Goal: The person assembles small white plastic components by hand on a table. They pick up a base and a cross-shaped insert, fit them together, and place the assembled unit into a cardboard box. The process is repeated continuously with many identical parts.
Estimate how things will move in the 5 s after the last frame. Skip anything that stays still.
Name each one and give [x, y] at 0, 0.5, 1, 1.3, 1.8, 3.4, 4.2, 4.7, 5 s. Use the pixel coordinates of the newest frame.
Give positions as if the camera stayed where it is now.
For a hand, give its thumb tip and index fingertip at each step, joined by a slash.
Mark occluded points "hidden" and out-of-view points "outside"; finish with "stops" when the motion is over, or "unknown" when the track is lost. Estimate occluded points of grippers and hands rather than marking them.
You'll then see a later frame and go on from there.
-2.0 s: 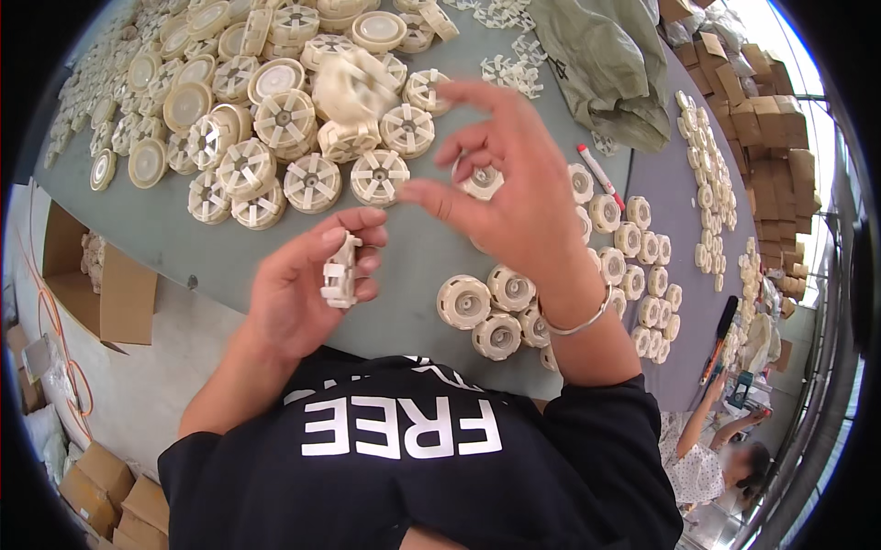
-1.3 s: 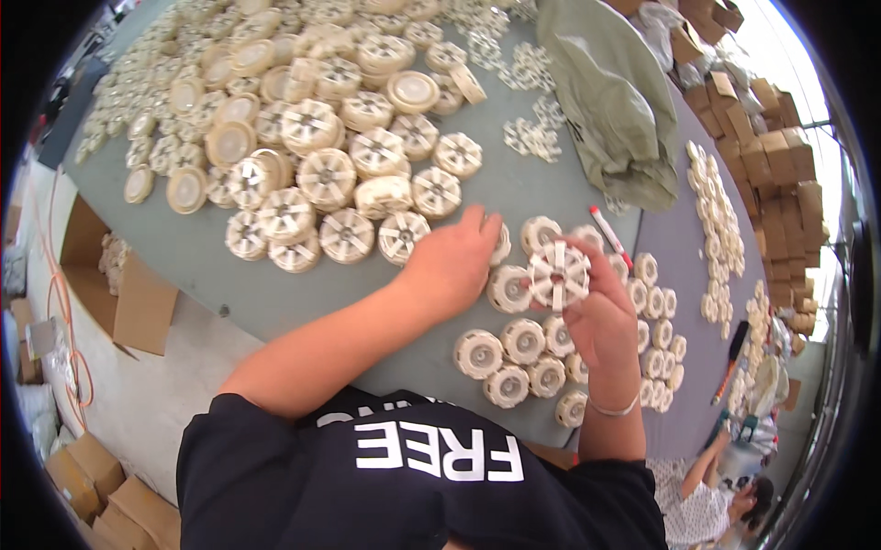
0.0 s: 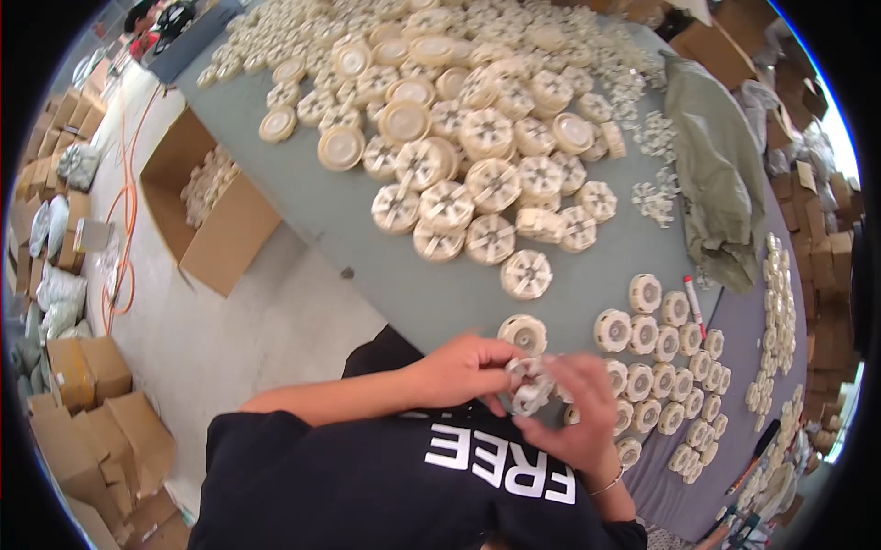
white spoked insert: [529, 384] [512, 363] [507, 342] [509, 358] [471, 316] [523, 363] [494, 335] [479, 320] [423, 236]
white spoked insert: hidden hidden hidden [524, 362] [577, 350] hidden [607, 325] [547, 292] [548, 281]
round cream base: [522, 334] [522, 334] [522, 334] [522, 334] [522, 334] hidden hidden [485, 320] [428, 237]
round cream base: [613, 330] [613, 330] [613, 330] [613, 330] [613, 330] [613, 330] [606, 326] [546, 293] [544, 281]
left hand: [516, 385]/[538, 368] [513, 361]/[524, 338] [503, 333]/[505, 320] [507, 349]/[505, 339] [473, 332]/[472, 300] [550, 345]/[557, 308] [560, 353]/[581, 330] [479, 345]/[496, 292] [442, 253]/[421, 202]
right hand: [521, 411]/[544, 362] [512, 392]/[540, 345] [505, 389]/[510, 364] [505, 398]/[527, 325] [553, 372]/[596, 325] [523, 393]/[546, 327] [596, 350]/[621, 310] [533, 323]/[566, 272] [535, 307]/[560, 251]

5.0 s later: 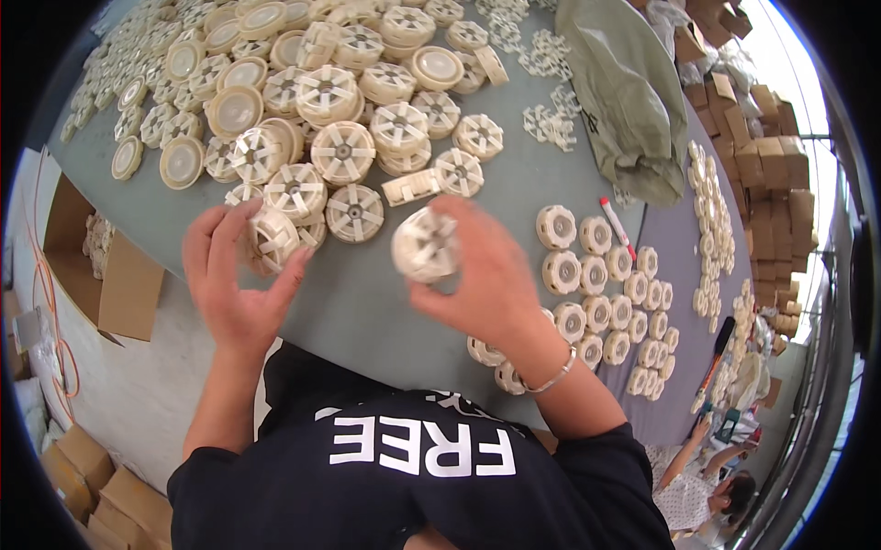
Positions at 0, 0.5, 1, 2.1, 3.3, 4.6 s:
white spoked insert: [431, 243] [446, 172] hidden hidden hidden hidden
round cream base: [427, 245] [442, 172] [464, 136] [279, 250] hidden hidden
assembled cream wheel: [417, 253] [434, 182] [435, 145] [268, 270] hidden hidden
assembled cream wheel stack: hidden [321, 193] [275, 227] [81, 253] hidden hidden
left hand: [301, 247]/[258, 202] [341, 218]/[314, 164] [309, 230]/[285, 188] [72, 262]/[82, 251] [75, 248]/[73, 242] [411, 346]/[431, 275]
right hand: [425, 275]/[437, 207] [441, 198]/[437, 134] [409, 171]/[457, 99] [273, 317]/[284, 212] [508, 129]/[518, 113] [516, 257]/[498, 220]

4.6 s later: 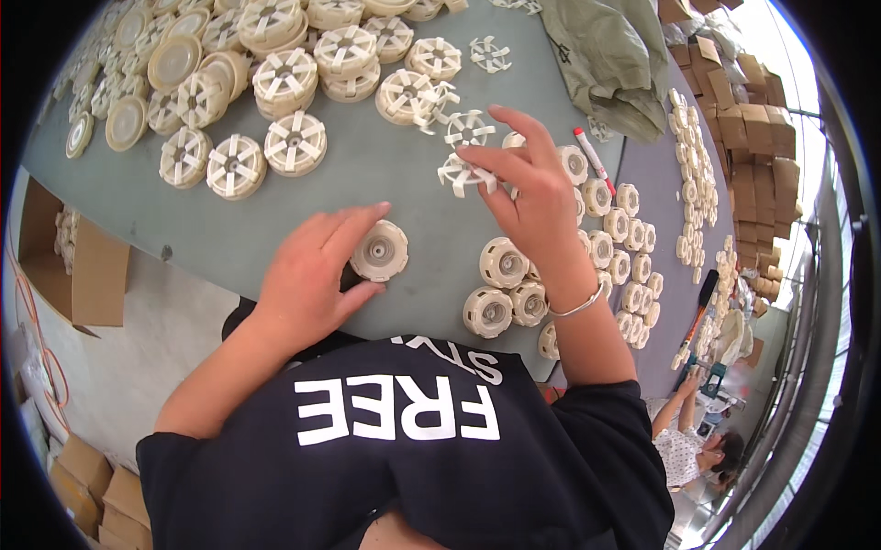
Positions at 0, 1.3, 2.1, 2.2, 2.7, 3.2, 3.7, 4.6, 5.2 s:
round cream base: [379, 252] [370, 243] [340, 221] [315, 198] stops
white spoked insert: [467, 172] [375, 242] [340, 218] [315, 196] stops
round cream base: [487, 312] [487, 312] [487, 312] [487, 312] [478, 305] [393, 257] [393, 259] [263, 136] [263, 136]
white spoked insert: hidden [469, 132] [469, 132] [469, 132] [456, 172] [424, 234] [394, 259] [263, 134] [263, 134]
round cream base: hidden hidden hidden hidden hidden hidden hidden [412, 253] [397, 267]
left hand: [370, 290]/[385, 207] [363, 269]/[357, 202] [333, 256]/[335, 188] [340, 236]/[333, 171] [458, 325]/[480, 283] [392, 304]/[392, 223] [378, 272]/[382, 214] [414, 299]/[415, 204] [395, 304]/[409, 245]
right hand: [482, 187]/[458, 146] [399, 274]/[381, 218] [419, 232]/[417, 177] [457, 167]/[463, 123] [468, 168]/[458, 131] [441, 264]/[431, 204] [396, 299]/[407, 237] [451, 160]/[462, 118] [463, 205]/[503, 173]

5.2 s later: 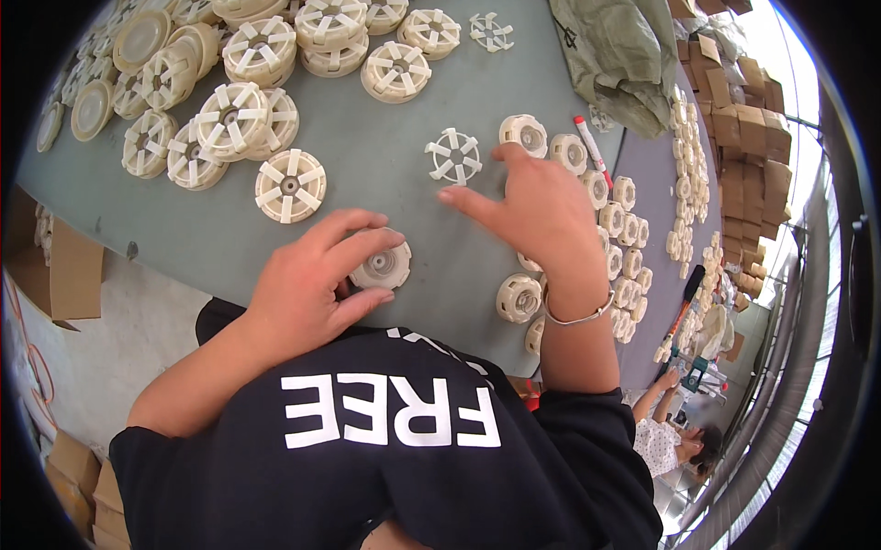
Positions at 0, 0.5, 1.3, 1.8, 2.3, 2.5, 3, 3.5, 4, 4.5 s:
round cream base: [380, 261] [377, 262] [232, 39] stops
white spoked insert: [454, 155] [387, 261] [231, 36] stops
round cream base: hidden hidden hidden [415, 185] [395, 228] [392, 228] [393, 229] outside hidden hidden
white spoked insert: [490, 32] [490, 32] [512, 43] [469, 144] [469, 166] [410, 233] [394, 229] outside hidden hidden
white spoked insert: hidden hidden hidden hidden hidden hidden hidden hidden outside [483, 100]
left hand: [378, 300]/[394, 237] [366, 299]/[365, 215] [230, 128]/[207, 31] [407, 228]/[420, 144] [394, 284]/[387, 190] [395, 272]/[376, 192] [382, 259]/[383, 181] [266, 64]/outside [472, 257]/[497, 165] [506, 251]/[523, 186]
right hand: [454, 193]/[499, 159] [412, 292]/[401, 230] [511, 58]/[519, 47] [495, 133]/[495, 133] [471, 203]/[468, 135] [446, 253]/[409, 201] [428, 255]/[390, 203] [515, 19]/outside [475, 10]/outside [485, 123]/[500, 83]

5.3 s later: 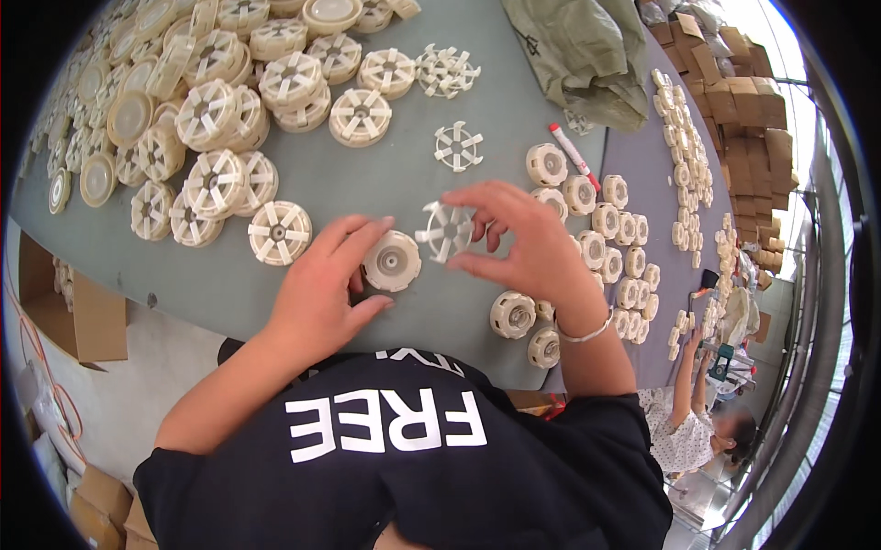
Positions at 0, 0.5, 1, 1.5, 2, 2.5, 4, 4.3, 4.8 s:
round cream base: [391, 260] [391, 261] [335, 177] [284, 225] stops
white spoked insert: [446, 230] [394, 261] [333, 175] hidden hidden hidden hidden hidden hidden
round cream base: hidden hidden hidden [455, 183] [391, 241] [388, 239] [325, 168] stops
white spoked insert: [458, 146] [458, 146] [458, 146] [491, 177] [493, 154] [450, 190] hidden hidden hidden
round cream base: hidden hidden hidden hidden hidden hidden [429, 230] [430, 249] [419, 259]
white spoked insert: hidden hidden hidden hidden hidden hidden [453, 117] [487, 132] [456, 144]
white spoked insert: hidden hidden hidden hidden hidden hidden [445, 122] [451, 152] [406, 166]
left hand: [384, 309]/[390, 226] [380, 287]/[378, 216] [332, 227]/[315, 137] [388, 276]/[389, 196] [393, 278]/[399, 210] [380, 266]/[376, 208] [418, 270]/[418, 198] [416, 278]/[428, 219] [404, 291]/[421, 230]
right hand: [461, 260]/[450, 199] [416, 291]/[387, 238] [450, 176]/[468, 125] [475, 188]/[497, 159] [486, 147]/[503, 137] [459, 224]/[460, 166] [473, 114]/[470, 112] [496, 147]/[496, 158] [470, 163]/[472, 141]

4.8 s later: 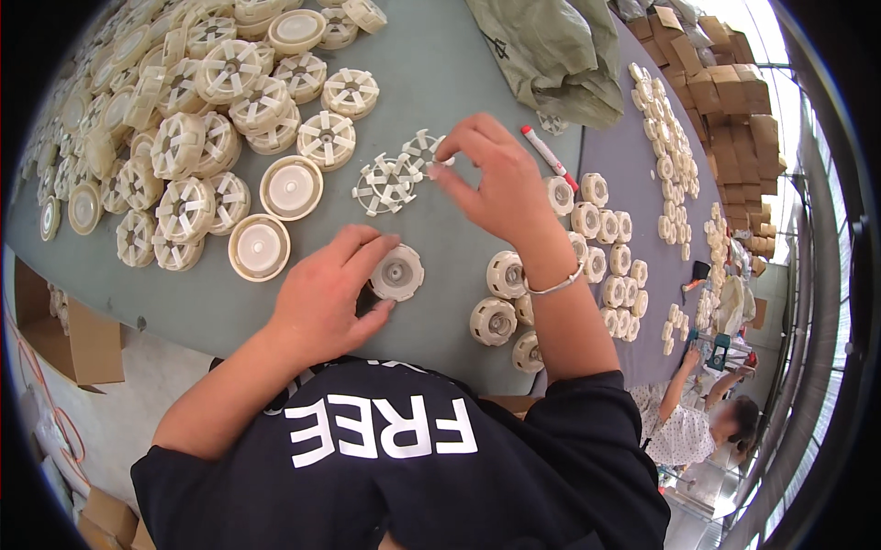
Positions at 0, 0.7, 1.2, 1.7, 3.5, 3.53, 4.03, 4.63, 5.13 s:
round cream base: [395, 272] [391, 281] [383, 281] [385, 282] [238, 163] [238, 163] hidden hidden hidden
white spoked insert: [427, 154] [470, 172] [404, 283] [386, 282] [238, 161] [238, 161] hidden hidden hidden
round cream base: hidden hidden hidden hidden [392, 286] [392, 287] [329, 235] [277, 138] [277, 138]
white spoked insert: hidden [443, 172] [443, 172] [443, 172] [393, 286] [393, 287] [332, 235] [276, 135] [276, 135]
white spoked insert: [383, 186] [383, 186] [383, 186] [383, 186] [383, 186] [383, 186] [383, 186] [383, 186] [434, 163]
round cream base: hidden hidden hidden hidden hidden hidden [492, 320] [372, 284] [362, 297]
round cream base: hidden hidden hidden hidden hidden hidden [536, 302] [425, 242] [427, 243]
round cream base: hidden hidden hidden hidden hidden hidden [534, 350] [439, 298] [438, 298]
left hand: [382, 305]/[394, 243] [377, 318]/[390, 257] [376, 321]/[376, 243] [385, 312]/[390, 244] [378, 315]/[374, 250] [378, 314]/[375, 250] [331, 275]/[333, 197] [377, 326]/[384, 243] [364, 330]/[367, 267]
right hand: [440, 172]/[441, 151] [480, 170]/[481, 155] [431, 301]/[402, 254] [411, 309]/[385, 257] [424, 317]/[391, 271] [421, 318]/[389, 270] [506, 367]/[564, 309] [420, 292]/[433, 224] [452, 158]/[446, 163]

